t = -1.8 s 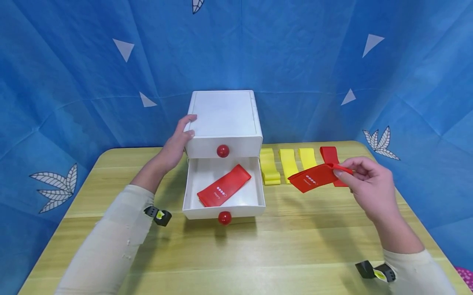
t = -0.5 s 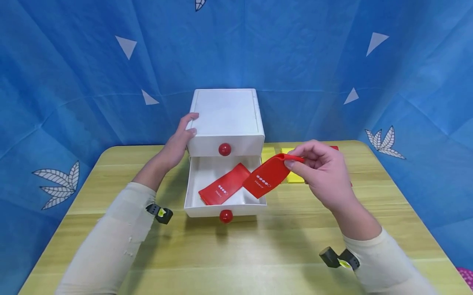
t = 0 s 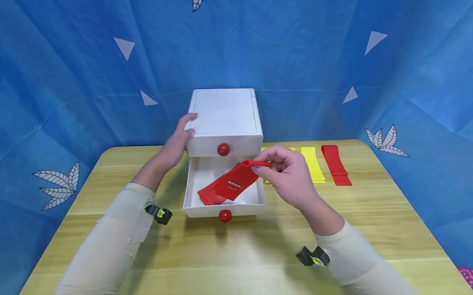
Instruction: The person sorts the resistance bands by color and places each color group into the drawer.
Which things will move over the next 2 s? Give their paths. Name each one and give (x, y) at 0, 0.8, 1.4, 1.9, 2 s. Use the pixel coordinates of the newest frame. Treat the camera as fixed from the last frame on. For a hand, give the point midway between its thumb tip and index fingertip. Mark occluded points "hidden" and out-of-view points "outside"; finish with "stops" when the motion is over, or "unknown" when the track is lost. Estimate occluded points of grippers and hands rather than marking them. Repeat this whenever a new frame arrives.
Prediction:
red resistance band: (237, 180) (214, 189) (224, 186) (230, 185) (231, 185)
right hand: (257, 164) (224, 178) (237, 171) (242, 170) (243, 171)

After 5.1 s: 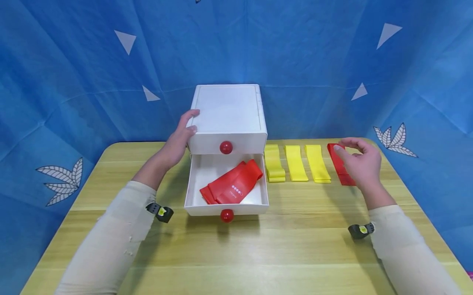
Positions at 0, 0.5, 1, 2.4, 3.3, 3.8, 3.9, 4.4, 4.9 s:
right hand: (339, 142) (344, 137) (344, 132) (342, 145) (339, 148) (341, 151) (343, 150) (351, 147) (359, 147)

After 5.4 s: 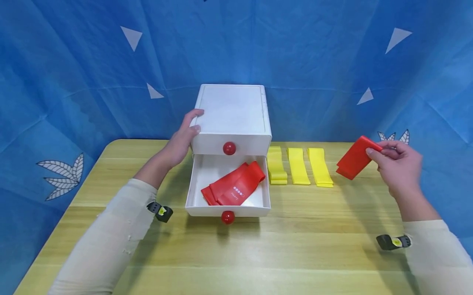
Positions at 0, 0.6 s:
right hand: (372, 146) (378, 137)

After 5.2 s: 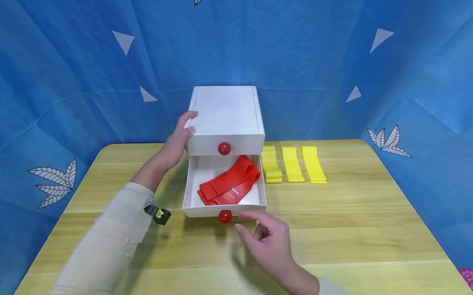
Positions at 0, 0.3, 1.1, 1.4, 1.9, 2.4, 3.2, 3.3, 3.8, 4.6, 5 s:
white drawer with red knob: (225, 188) (225, 188) (225, 188) (225, 188) (225, 181) (225, 175) (225, 169) (225, 168) stops
right hand: (240, 220) (233, 226) (228, 219) (229, 218) (229, 209) (229, 199) (228, 185) (228, 184) (228, 177) (228, 168) (228, 168)

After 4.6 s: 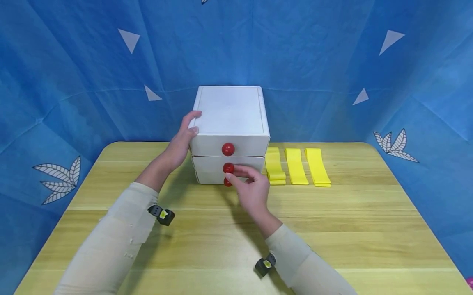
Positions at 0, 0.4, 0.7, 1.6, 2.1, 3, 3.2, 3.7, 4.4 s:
white drawer with red knob: (223, 179) (223, 179) (223, 179) (225, 179) (226, 179) (227, 182) (227, 182) (227, 185) (228, 192)
right hand: (231, 169) (231, 169) (232, 177) (229, 180) (230, 180) (229, 186) (228, 188) (229, 193) (229, 208)

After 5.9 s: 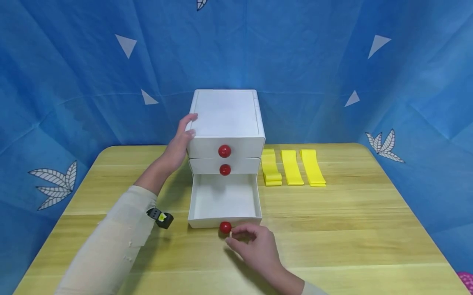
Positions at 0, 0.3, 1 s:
right hand: (230, 236) (231, 237) (272, 188)

